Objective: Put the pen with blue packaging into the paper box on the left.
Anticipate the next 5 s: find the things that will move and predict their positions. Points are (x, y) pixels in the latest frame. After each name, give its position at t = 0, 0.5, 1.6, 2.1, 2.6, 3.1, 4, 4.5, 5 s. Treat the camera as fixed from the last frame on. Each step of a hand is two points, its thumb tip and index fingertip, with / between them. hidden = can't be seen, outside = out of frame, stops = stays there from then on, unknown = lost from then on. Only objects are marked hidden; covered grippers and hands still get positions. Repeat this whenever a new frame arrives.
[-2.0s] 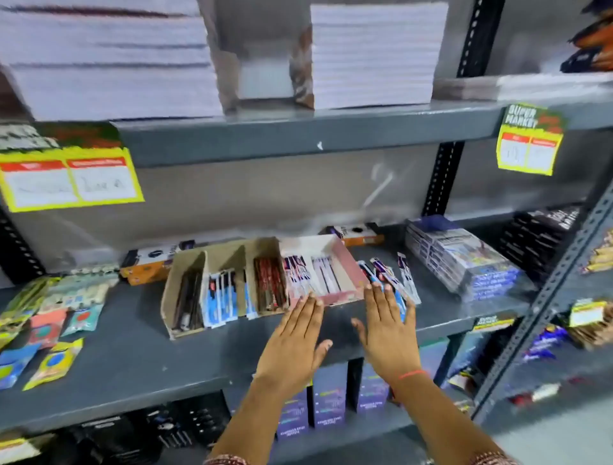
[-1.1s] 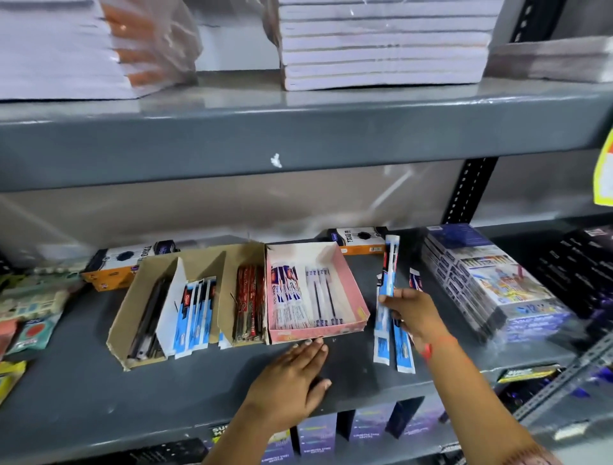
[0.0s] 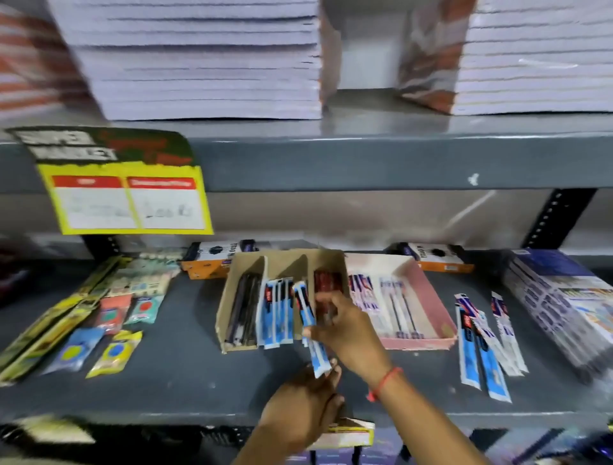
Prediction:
pen in blue packaging: (311, 328) (273, 309) (295, 311) (295, 311) (295, 311) (295, 311) hidden hidden hidden
pen in blue packaging: (466, 345) hidden (467, 342) (470, 328) (467, 295) (355, 310) (275, 313) (270, 312) (270, 312)
left hand: (343, 408)/(341, 388) (273, 399)/(278, 389) (390, 394)/(387, 357) (399, 394)/(397, 356) (403, 396)/(395, 355) (359, 394)/(356, 353) (280, 389)/(275, 344) (331, 419)/(312, 380) (400, 399)/(384, 349)
right hand: (302, 330)/(305, 304) (287, 297)/(286, 297) (463, 348)/(477, 347) (461, 341)/(482, 348) (456, 329)/(469, 329) (359, 325)/(363, 313) (290, 298)/(289, 300) (386, 292)/(378, 296) (493, 365)/(507, 364)

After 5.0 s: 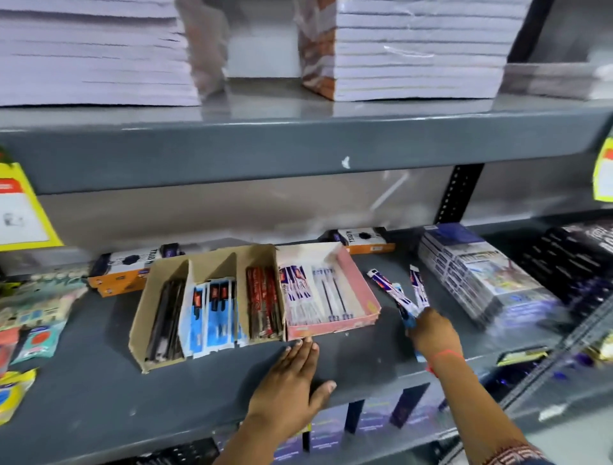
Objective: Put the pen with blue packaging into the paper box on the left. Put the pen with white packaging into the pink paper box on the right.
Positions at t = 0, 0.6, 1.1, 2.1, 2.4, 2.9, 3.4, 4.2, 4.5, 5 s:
pen in blue packaging: (409, 321) (398, 308) (415, 292) (353, 268) (310, 274) (205, 303) (209, 319) (218, 313) stops
pen in white packaging: (396, 294) (396, 294) (396, 294) (396, 294) (396, 294) (396, 294) (396, 294) (396, 294) (391, 272) (393, 273)
left hand: (332, 379)/(316, 334) (332, 380)/(317, 336) (331, 378)/(316, 335) (331, 378)/(316, 333) (307, 375)/(298, 336) (208, 429)/(199, 389) (206, 423)/(196, 385) (312, 398)/(290, 380) (343, 401)/(318, 372) (337, 362)/(315, 369)
right hand: (410, 330)/(422, 327) (402, 308)/(397, 311) (411, 301)/(415, 300) (351, 287)/(350, 285) (311, 291)/(315, 287) (219, 298)/(208, 292) (213, 303)/(214, 299) (399, 272)/(397, 267) (402, 280)/(394, 264) (390, 279)/(392, 277)

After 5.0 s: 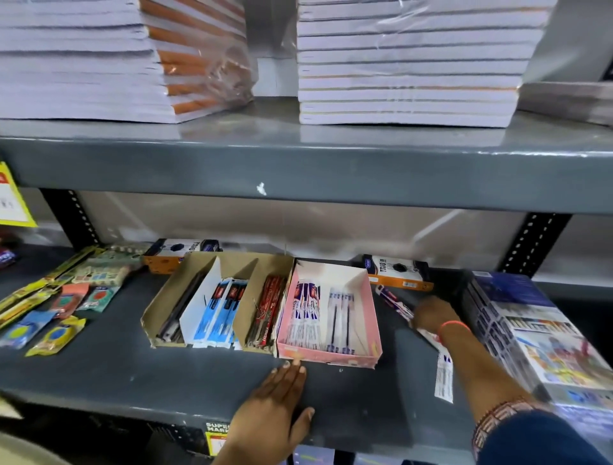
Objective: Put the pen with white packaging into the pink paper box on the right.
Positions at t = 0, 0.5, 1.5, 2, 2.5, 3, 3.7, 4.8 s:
pen in white packaging: (410, 317) (374, 334) (305, 307) (304, 314) (304, 314) (304, 314) hidden hidden
pen in white packaging: (444, 369) (444, 369) (444, 369) (445, 357) (425, 351) (351, 311) (302, 306) (308, 313)
left hand: (313, 397)/(299, 396) (315, 394)/(297, 389) (295, 392)/(287, 342) (303, 394)/(295, 396) (303, 395)/(293, 390) (309, 398)/(297, 393) (296, 388)/(295, 347) (296, 388)/(294, 358)
right hand: (412, 323)/(418, 322) (361, 342)/(374, 349) (313, 307)/(314, 303) (455, 372)/(470, 364) (425, 370)/(431, 374) (344, 335)/(351, 333) (300, 317)/(299, 318) (337, 321)/(341, 311)

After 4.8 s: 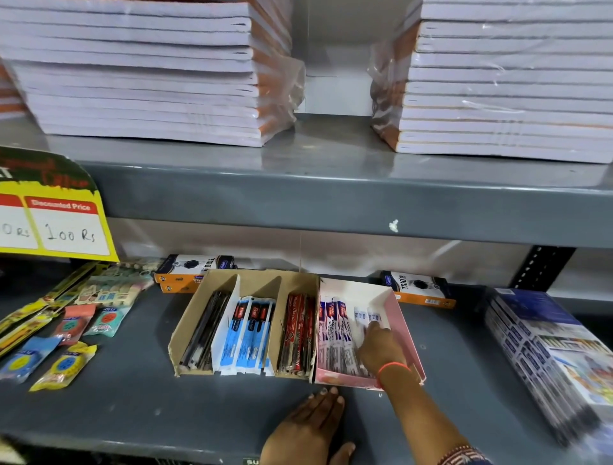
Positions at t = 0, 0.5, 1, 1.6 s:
left hand: (343, 418)/(330, 383) outside/(345, 439) outside/(347, 428) outside/(344, 423)
right hand: (369, 342)/(370, 331) (372, 335)/(375, 335) (390, 337)/(386, 325) (339, 333)/(337, 312)

